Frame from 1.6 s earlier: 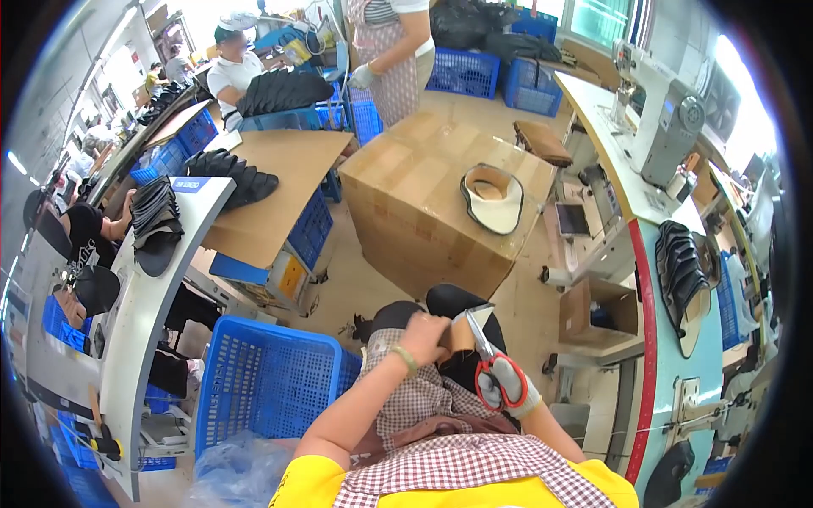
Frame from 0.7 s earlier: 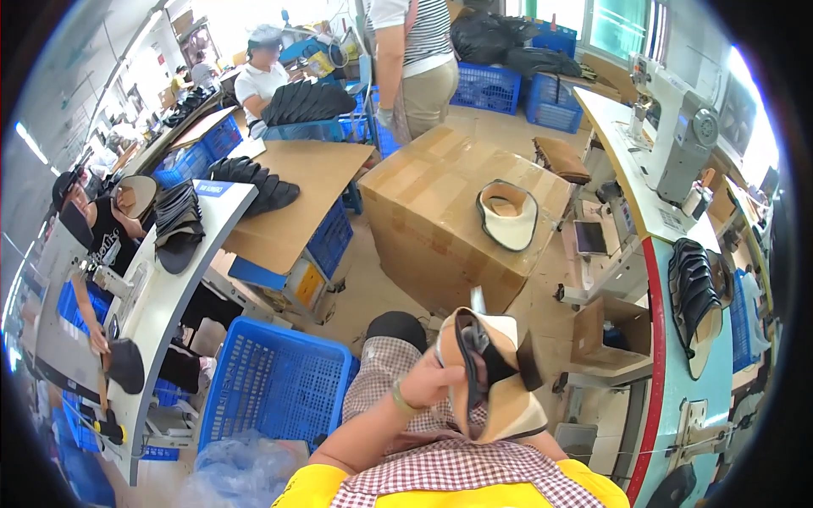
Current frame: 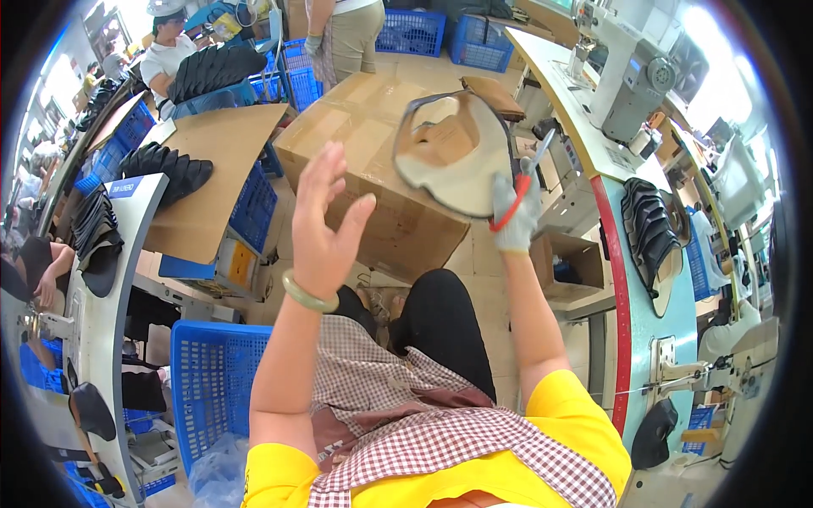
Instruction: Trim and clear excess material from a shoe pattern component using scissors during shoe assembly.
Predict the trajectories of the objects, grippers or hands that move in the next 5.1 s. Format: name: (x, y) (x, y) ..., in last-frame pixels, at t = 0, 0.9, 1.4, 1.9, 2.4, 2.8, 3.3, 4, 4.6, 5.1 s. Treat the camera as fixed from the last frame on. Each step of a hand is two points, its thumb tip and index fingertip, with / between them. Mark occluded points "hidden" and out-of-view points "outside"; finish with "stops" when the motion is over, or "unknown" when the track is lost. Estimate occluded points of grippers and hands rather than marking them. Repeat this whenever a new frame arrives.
red-handled scissors: (523, 182) (507, 213) (491, 241) (420, 254) (431, 305) (455, 313) (465, 303) (470, 290) (478, 273) (498, 259)
black shoe upper with cream and tan lining: (91, 410) (91, 410) (94, 414) (197, 329) (366, 318) (414, 338) (429, 335) (404, 311) (419, 307) (440, 306)
left hand: (366, 197)/(343, 151) (120, 420)/(103, 426) (117, 421)/(119, 420) (225, 344)/(211, 335) (429, 390)/(439, 384) (394, 334)/(399, 333) (395, 305)/(386, 285) (359, 279)/(354, 277) (362, 284)/(384, 283) (399, 347)/(397, 321)
right hand: (497, 177)/(522, 164) (502, 195)/(508, 192) (476, 227)/(487, 217) (397, 262)/(403, 239) (413, 321)/(429, 276) (449, 332)/(453, 293) (458, 323)/(458, 287) (453, 302)/(468, 274) (458, 283)/(463, 266) (485, 264)/(485, 256)

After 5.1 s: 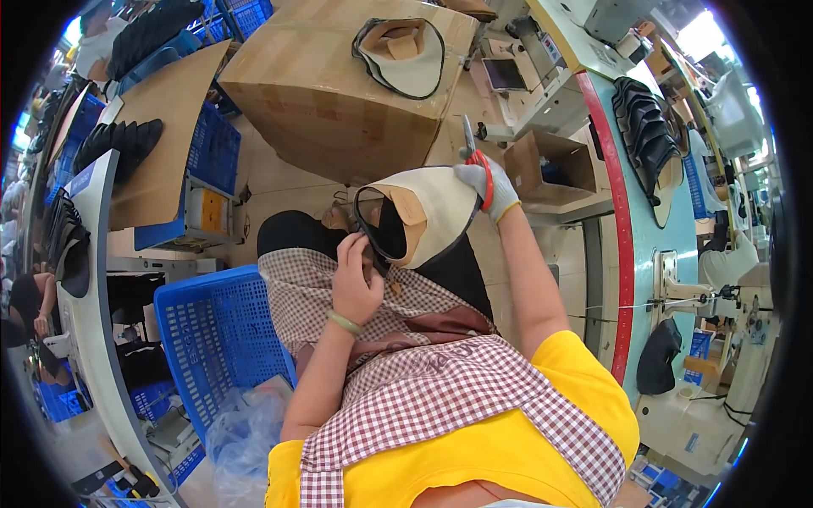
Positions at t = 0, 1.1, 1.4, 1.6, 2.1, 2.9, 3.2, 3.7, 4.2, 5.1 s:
red-handled scissors: (476, 159) (454, 252) (438, 283) (436, 281) (426, 281) (426, 293) (439, 295) (433, 293) (430, 289) (435, 286)
black shoe upper with cream and tan lining: (414, 216) (362, 227) (363, 227) (362, 228) (362, 228) (373, 230) (379, 232) stops
left hand: (376, 268)/(370, 239) (362, 240)/(341, 237) (366, 253)/(364, 248) (360, 259)/(360, 255) (367, 268)/(364, 263) (378, 273)/(381, 271) (401, 277)/(405, 277) (414, 286)/(416, 286) (416, 295)/(415, 297) (380, 252)/(376, 248)
right hand: (461, 166)/(461, 157) (455, 264)/(444, 232) (446, 276)/(416, 270) (441, 275)/(412, 269) (434, 273)/(408, 269) (431, 278)/(409, 273) (446, 280)/(423, 279) (440, 280)/(421, 274) (434, 269)/(421, 260) (433, 282)/(425, 269)

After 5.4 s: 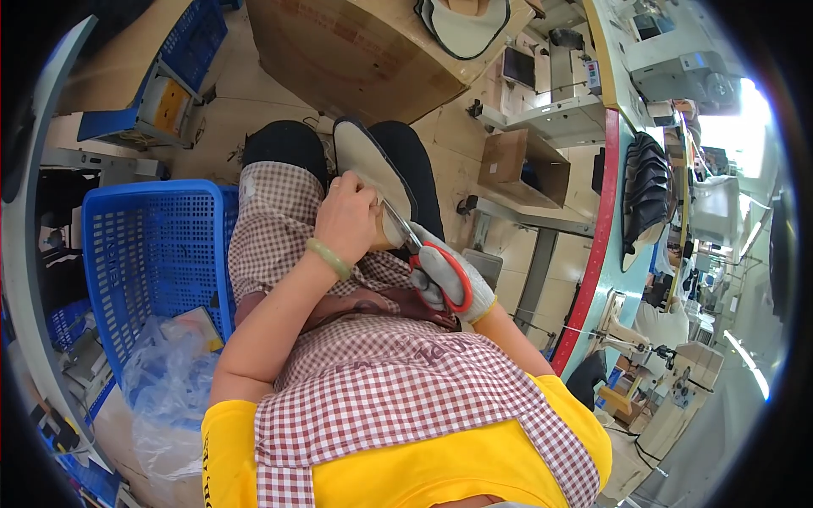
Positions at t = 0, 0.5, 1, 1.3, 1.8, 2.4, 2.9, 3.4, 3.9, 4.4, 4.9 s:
red-handled scissors: (422, 251) (431, 238) (436, 219) (433, 216) (417, 202) (435, 242) (426, 248) (419, 235) (427, 235) (434, 214) (422, 222)
black shoe upper with cream and tan lining: (373, 182) (373, 190) (375, 188) (375, 187) (376, 183) (390, 190) (390, 196) (389, 194) (399, 193) (422, 185) (397, 196)
left hand: (377, 206)/(367, 204) (387, 215)/(380, 215) (396, 219)/(389, 220) (397, 221)/(393, 222) (407, 237)/(402, 234) (406, 273)/(404, 270) (386, 269)/(384, 267) (392, 280)/(388, 280) (370, 193)/(361, 190) (397, 194)/(400, 178) (376, 184)/(373, 182)
right hand: (426, 250)/(413, 232) (428, 240)/(421, 218) (434, 219)/(425, 209) (432, 209)/(421, 203) (411, 185)/(412, 202) (449, 230)/(435, 250) (437, 236)/(424, 261) (424, 222)/(414, 239) (446, 217)/(425, 240) (446, 208)/(428, 234) (437, 211)/(418, 223)

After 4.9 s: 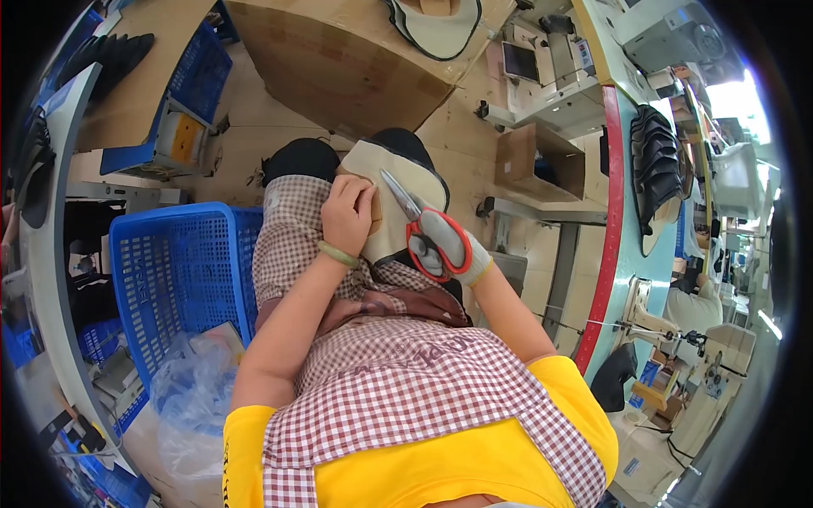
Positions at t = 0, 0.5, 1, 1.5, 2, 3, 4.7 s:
red-handled scissors: (418, 222) (419, 233) (425, 220) (429, 203) (425, 196) (396, 196) (375, 209)
black shoe upper with cream and tan lining: (393, 201) (394, 200) (393, 200) (393, 198) (390, 197) (384, 199) (329, 166)
left hand: (371, 191)/(368, 189) (370, 196)/(368, 198) (372, 199)/(372, 203) (372, 205)/(373, 210) (372, 213)/(370, 217) (361, 237)/(358, 235) (314, 195)/(317, 198)
right hand: (431, 210)/(415, 224) (427, 227)/(410, 228) (425, 220)/(412, 211) (428, 200)/(428, 212) (423, 193)/(422, 204) (383, 193)/(381, 191) (394, 194)/(357, 203)

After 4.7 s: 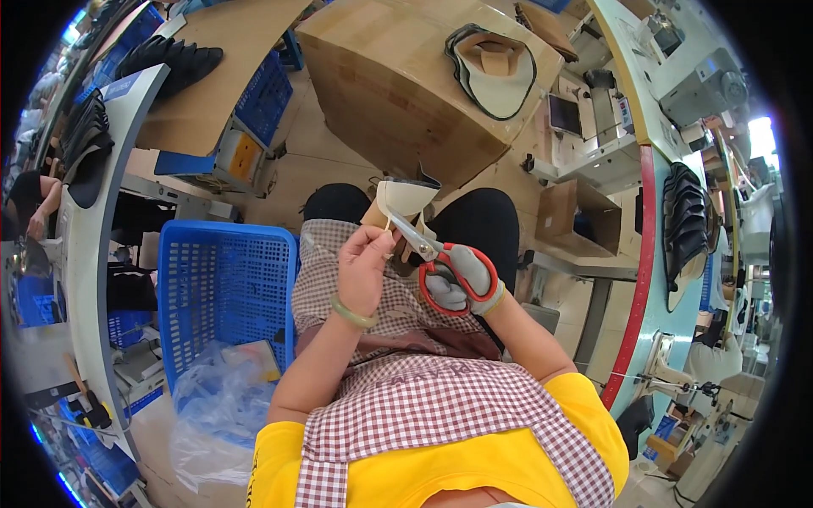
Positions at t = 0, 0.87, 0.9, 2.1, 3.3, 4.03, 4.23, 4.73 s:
red-handled scissors: (436, 258) (453, 280) (453, 279) (531, 239) (530, 218) (526, 133) (504, 111) (532, 114)
black shoe upper with cream and tan lining: (400, 213) (460, 247) (460, 247) (454, 189) (452, 241) (524, 76) (488, 65) (490, 68)
left hand: (384, 238)/(386, 241) (426, 297)/(427, 302) (422, 295)/(424, 300) (411, 175)/(421, 157) (371, 215)/(376, 207) (494, 61)/(486, 33) (424, 115)/(419, 94) (222, 292)/(214, 288)
right hand: (456, 246)/(419, 250) (474, 272)/(442, 277) (471, 272)/(440, 276) (517, 245)/(517, 217) (507, 242)/(514, 199) (512, 127)/(531, 125) (501, 103)/(508, 107) (539, 109)/(547, 111)

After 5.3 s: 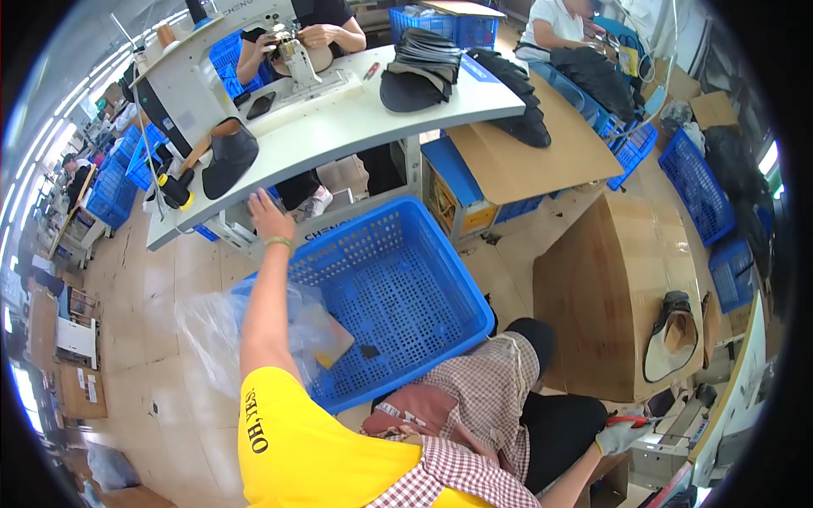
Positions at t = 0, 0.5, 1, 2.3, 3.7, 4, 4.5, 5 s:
red-handled scissors: (631, 420) (636, 406) (612, 392) (582, 435) (577, 456) (562, 466) (535, 473) (539, 465)
black shoe upper with cream and tan lining: (229, 157) (226, 165) (359, 209) (566, 427) (608, 417) (627, 434) (629, 442) (633, 442)
left hand: (284, 215)/(259, 190) (238, 190)/(231, 182) (342, 226)/(341, 215) (542, 360)/(540, 375) (548, 423)/(544, 408) (547, 424)/(556, 419) (542, 416)/(548, 416) (543, 416)/(548, 416)
right hand: (640, 416)/(653, 420) (641, 402)/(653, 406) (611, 378)/(626, 377) (562, 433)/(592, 412) (574, 455)/(587, 440) (564, 474)/(569, 451) (544, 485)/(536, 454) (538, 477)/(541, 447)

